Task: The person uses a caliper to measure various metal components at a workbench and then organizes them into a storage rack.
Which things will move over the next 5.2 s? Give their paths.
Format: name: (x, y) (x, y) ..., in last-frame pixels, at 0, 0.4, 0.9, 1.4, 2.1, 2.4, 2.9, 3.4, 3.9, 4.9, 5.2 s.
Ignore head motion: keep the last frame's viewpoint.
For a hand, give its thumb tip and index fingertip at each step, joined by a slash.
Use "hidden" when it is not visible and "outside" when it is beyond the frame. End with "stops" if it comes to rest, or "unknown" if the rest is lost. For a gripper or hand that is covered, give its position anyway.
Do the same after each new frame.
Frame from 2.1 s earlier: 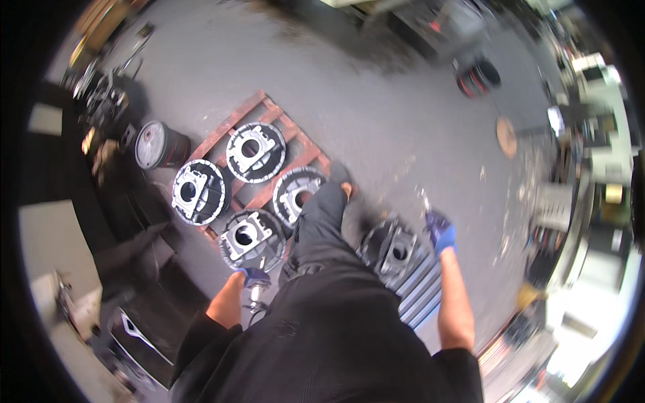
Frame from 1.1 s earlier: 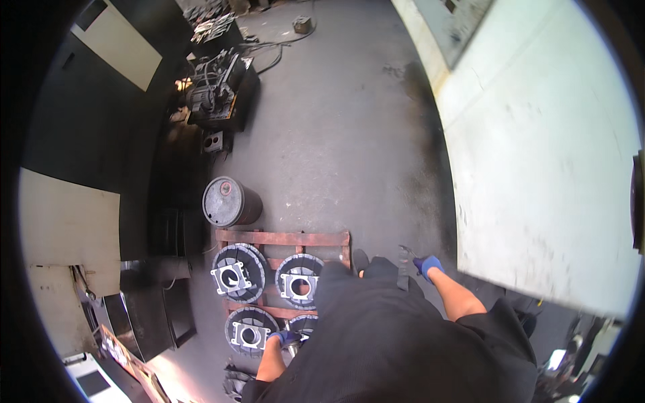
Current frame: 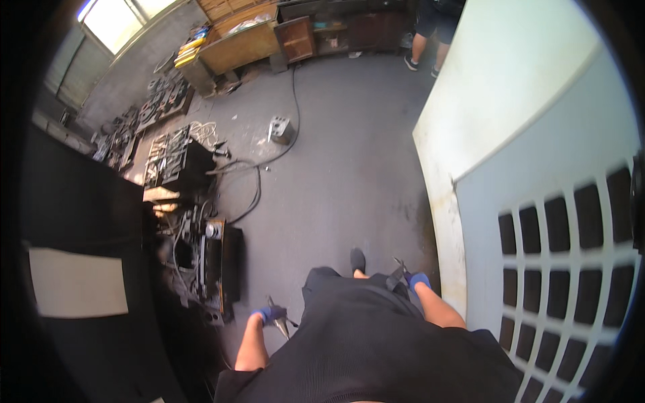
steel vernier caliper: (404, 270) (375, 152) (392, 131) (376, 48) outside stops
steel tapered boring tool holder: (278, 320) (264, 255) (278, 83) (303, 11) outside outside outside outside outside outside outside
left hand: (281, 321)/(284, 317) (280, 242)/(279, 247) (282, 77)/(279, 85) (308, 8)/(310, 11) outside outside outside outside outside stops
right hand: (402, 275)/(410, 280) (373, 152)/(376, 159) (388, 127)/(394, 138) (375, 46)/(376, 51) outside outside outside outside outside outside outside

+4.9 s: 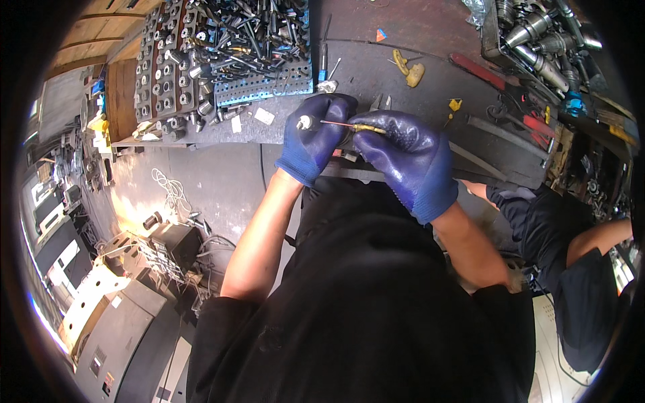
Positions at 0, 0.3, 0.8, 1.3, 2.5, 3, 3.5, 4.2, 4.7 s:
steel tapered boring tool holder: (310, 123) (310, 121) (311, 119) (325, 124) (327, 148) (317, 149) (319, 142) (332, 146) (343, 147)
small yellow-handled torx key: (358, 127) (346, 136) (333, 132) (344, 136) (400, 121) (399, 93) hidden hidden hidden
left hand: (341, 105)/(350, 104) (340, 100)/(346, 105) (340, 99)/(343, 107) (356, 104)/(350, 112) (345, 132)/(347, 119) (339, 132)/(340, 122) (340, 130)/(341, 117) (353, 137)/(349, 122) (362, 140)/(356, 123)
right hand: (361, 139)/(357, 124) (346, 150)/(342, 133) (336, 142)/(335, 137) (352, 144)/(351, 150) (402, 126)/(401, 130) (405, 106)/(408, 102) (403, 122)/(402, 123) (392, 140)/(394, 150) (395, 134)/(397, 146)

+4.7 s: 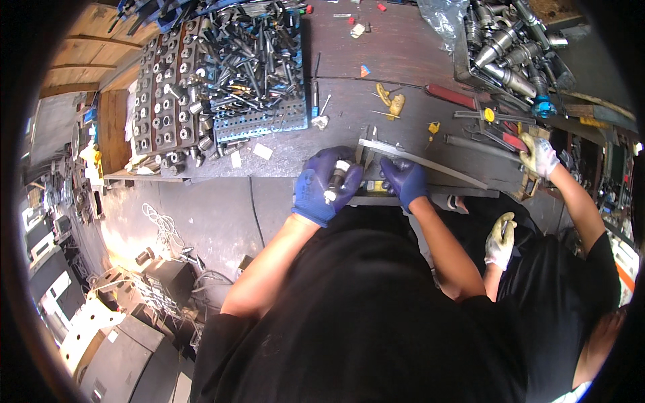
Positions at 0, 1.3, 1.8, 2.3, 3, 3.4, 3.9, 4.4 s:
steel tapered boring tool holder: (339, 176) (353, 104) (361, 127) stops
gray workbench drawer: hidden hidden (227, 176) (232, 170) (238, 179) (242, 197) (239, 203) (239, 203)
left hand: (354, 169)/(348, 154) (361, 127)/(343, 103) (260, 182)/(264, 180) (249, 165)/(250, 162) (241, 196)/(249, 187) (250, 228)/(251, 224) (240, 241)/(241, 236) (252, 188)/(235, 164)
right hand: (381, 160)/(383, 171) (389, 159)/(392, 163) (398, 156)/(400, 163) (401, 177)/(400, 176) (418, 247)/(417, 244) (395, 251)/(394, 250) (353, 241)/(354, 239) (352, 246)/(351, 244)

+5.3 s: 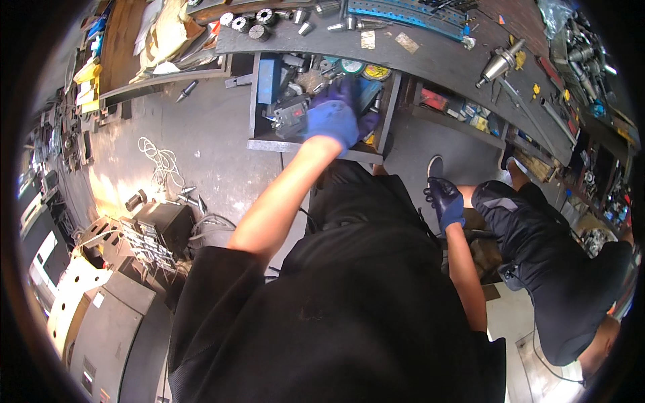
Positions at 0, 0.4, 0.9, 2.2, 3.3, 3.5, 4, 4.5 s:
steel tapered boring tool holder: (500, 63) (500, 63) (500, 63) (500, 63) (500, 63) (500, 63) (495, 58) (489, 28)
small yellow-handled torx key: hidden hidden hidden hidden (496, 162) (504, 161) (515, 167) (525, 173)
long blue plastic box: (360, 89) (311, 78) (318, 91) stops
long gray-blue plastic box: (370, 96) (321, 80) (334, 92) stops
left hand: (367, 114)/(346, 76) (327, 95)/(301, 76) (358, 110)/(355, 109) (358, 79)/(355, 82) (486, 193)/(502, 187) (489, 191)/(505, 186) (514, 60)/(500, 30) (499, 38)/(493, 26)
right hand: (431, 182)/(429, 180) (433, 193)/(430, 191) (437, 194)/(434, 191) (436, 196)/(433, 194) (500, 170)/(483, 167) (507, 172)/(494, 165) (514, 178)/(511, 168) (523, 183)/(522, 174)

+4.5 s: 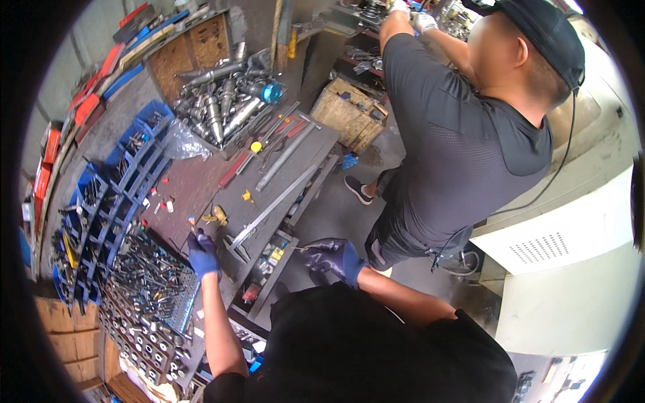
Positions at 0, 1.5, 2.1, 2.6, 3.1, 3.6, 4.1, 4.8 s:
steel tapered boring tool holder: (198, 237) (252, 304) (248, 301) (255, 291) (248, 279) (264, 301) stops
small yellow-handled torx key: (300, 249) (242, 280) (247, 277) (267, 276) (254, 261) (238, 273) stops
left hand: (202, 233)/(197, 229) (235, 295)/(236, 271) (238, 293)/(235, 272) (253, 292)/(248, 276) (247, 282)/(241, 264) (240, 284)/(248, 270) stops
right hand: (308, 254)/(303, 251) (255, 284)/(255, 282) (255, 280)/(260, 286) (272, 283)/(266, 282) (263, 256)/(248, 254) (260, 275)/(241, 266) stops

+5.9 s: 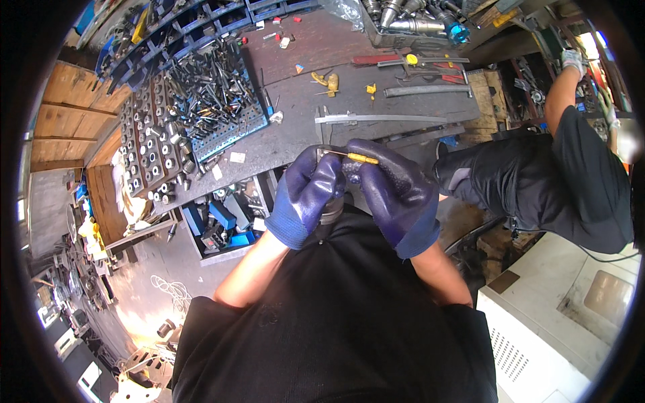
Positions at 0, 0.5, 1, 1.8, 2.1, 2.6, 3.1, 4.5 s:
small yellow-handled torx key: (355, 156) (341, 160) (339, 155) (343, 149) (343, 150) (350, 152) (348, 149) (364, 159)
left hand: (331, 163)/(343, 162) (322, 169)/(333, 158) (315, 157)/(328, 156) (315, 155)/(327, 158) (319, 159)/(332, 156) (319, 159)/(333, 158) (324, 158)/(336, 163) (312, 147)/(344, 166)
right hand: (365, 167)/(360, 141) (355, 171)/(350, 143) (350, 165)/(342, 143) (344, 165)/(341, 137) (343, 163)/(340, 142) (349, 166)/(344, 142) (354, 166)/(353, 138) (370, 172)/(367, 143)

